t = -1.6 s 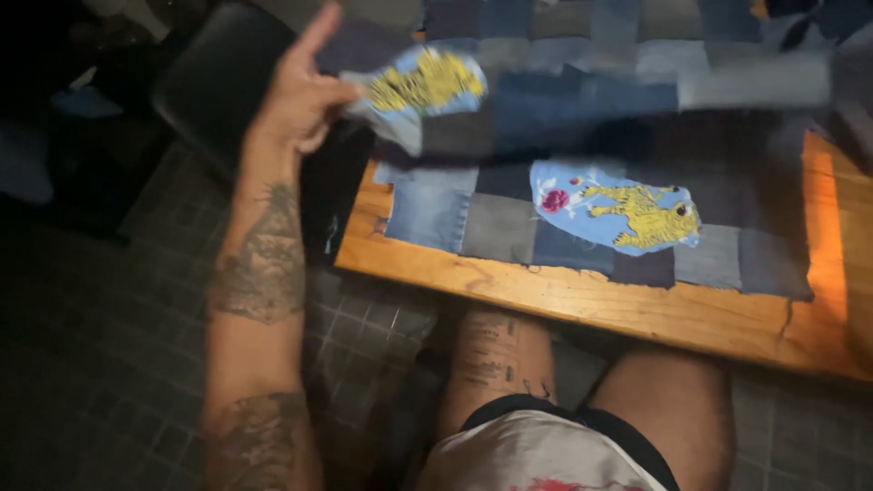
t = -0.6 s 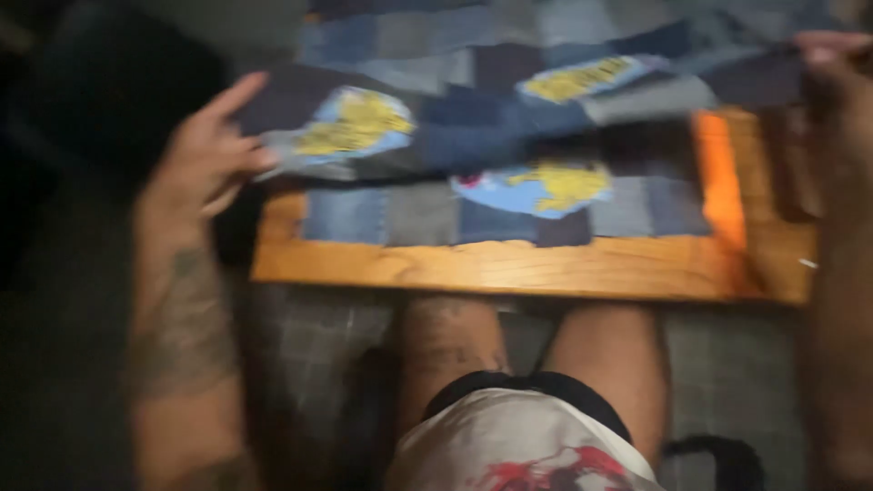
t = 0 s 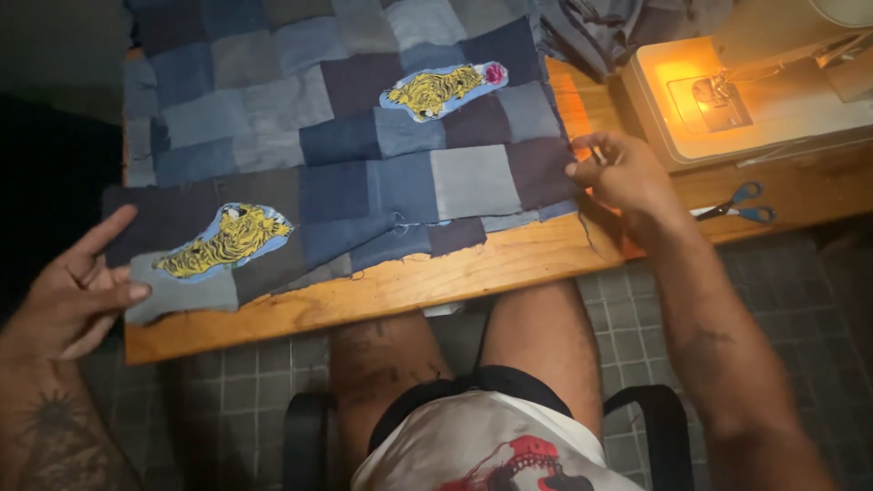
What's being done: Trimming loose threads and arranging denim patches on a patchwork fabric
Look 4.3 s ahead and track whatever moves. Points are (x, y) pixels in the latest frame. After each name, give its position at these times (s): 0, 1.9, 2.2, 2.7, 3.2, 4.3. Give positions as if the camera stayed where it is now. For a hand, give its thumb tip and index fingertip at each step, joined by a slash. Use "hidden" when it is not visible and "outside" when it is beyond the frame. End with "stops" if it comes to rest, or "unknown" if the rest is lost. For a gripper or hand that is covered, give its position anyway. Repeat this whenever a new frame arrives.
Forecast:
long denim patchwork panel with tiger appliqués: (334, 116) (326, 141) (356, 129) (345, 126) (347, 130) (351, 53)
left hand: (141, 291)/(130, 209) (248, 240)/(261, 219) (187, 295)/(133, 272) (138, 258)/(127, 263) (147, 252)/(118, 244) (82, 93)/(33, 43)

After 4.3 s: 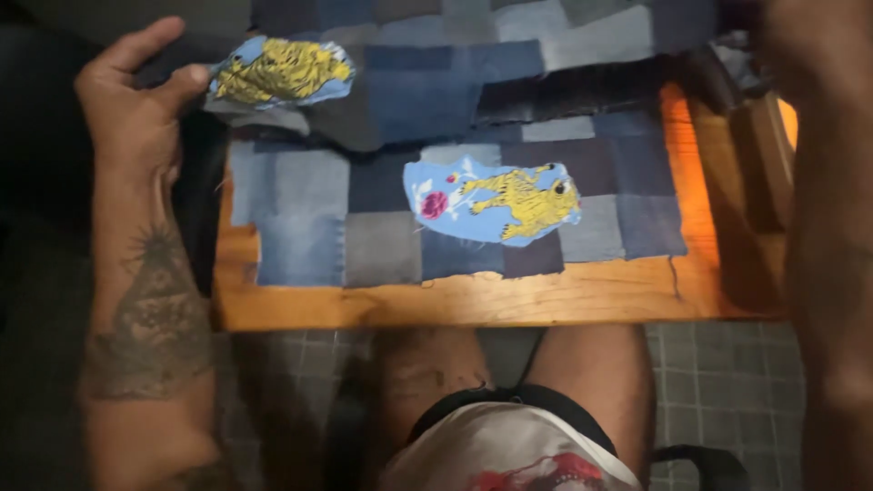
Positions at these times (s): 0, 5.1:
long denim patchwork panel with tiger appliqués: (464, 55) (452, 118)
left hand: (212, 72)/(178, 21) (214, 242)/(219, 208)
right hand: (765, 33)/(762, 3) (763, 153)/(753, 160)

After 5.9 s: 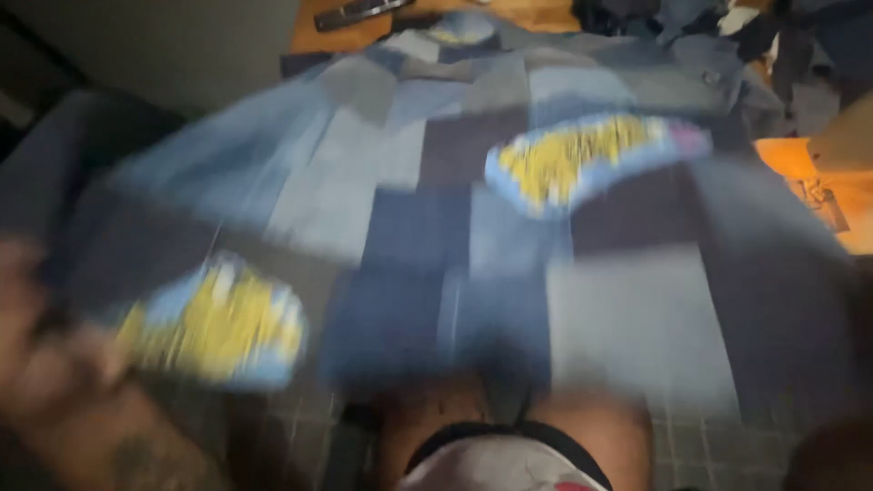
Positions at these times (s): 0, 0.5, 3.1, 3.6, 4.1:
long denim patchwork panel with tiger appliqués: (450, 245) (446, 328) (442, 459) stops
denim patchwork panel with three tigers and roses: (303, 65) (303, 65) (381, 91) (399, 117) (421, 150)

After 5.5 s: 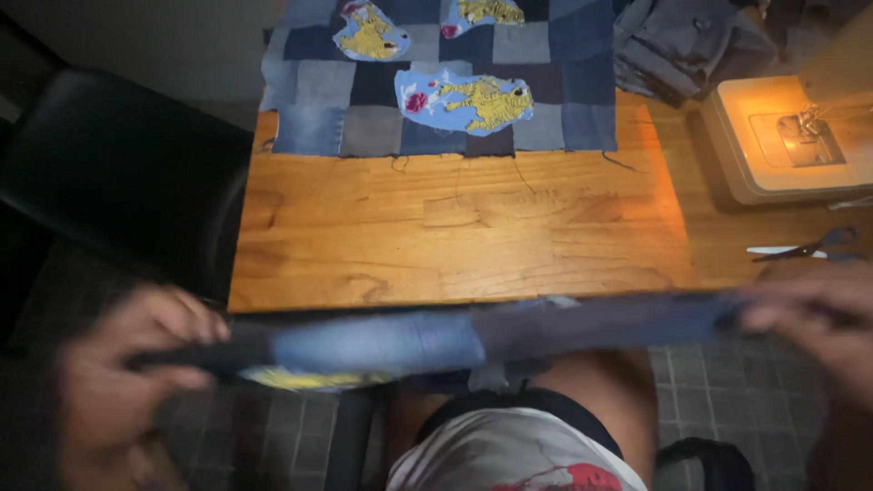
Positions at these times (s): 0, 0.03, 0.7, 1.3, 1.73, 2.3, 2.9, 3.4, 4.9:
long denim patchwork panel with tiger appliqués: (443, 348) (436, 341) (437, 264) (437, 257) (437, 261) (428, 262) (414, 235) (416, 241) (435, 221)
small thread snips: hidden hidden hidden hidden hidden hidden hidden (633, 178) (652, 158)
left hand: (205, 371)/(200, 348) (163, 354)/(166, 325) (311, 179)/(299, 175) (333, 178)/(309, 170) (346, 204)/(317, 197) (308, 197)/(298, 199) (317, 152)/(306, 151) (307, 211)/(246, 203) (527, 175)/(533, 170)
right hand: (749, 308)/(742, 290) (764, 286)/(767, 268) (579, 200)/(595, 199) (613, 219)/(631, 217) (529, 209)/(550, 189) (553, 216)/(569, 218) (535, 169)/(551, 157) (638, 192)/(640, 179) (572, 214)/(564, 192)

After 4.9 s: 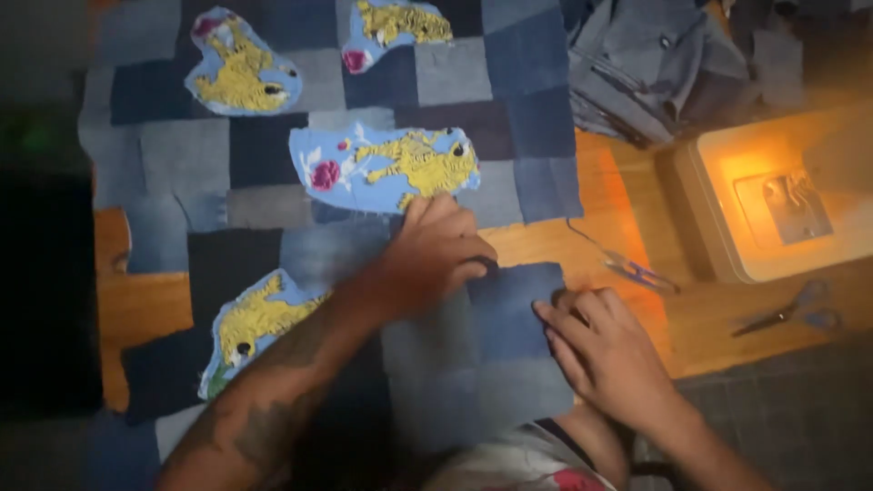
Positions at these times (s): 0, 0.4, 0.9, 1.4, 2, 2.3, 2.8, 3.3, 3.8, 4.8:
long denim patchwork panel with tiger appliqués: (382, 355) (387, 372) (379, 366) (377, 373) stops
small thread snips: (638, 273) (629, 269) (575, 278) (513, 288) stops
right hand: (550, 341)/(536, 312) (633, 285)/(646, 268) (547, 302)/(534, 278) (521, 303)/(524, 287) (518, 298)/(525, 290) (518, 298)/(525, 290) (519, 296)/(526, 288) (520, 297)/(528, 286) (516, 293)/(524, 282) (514, 290)/(523, 281)

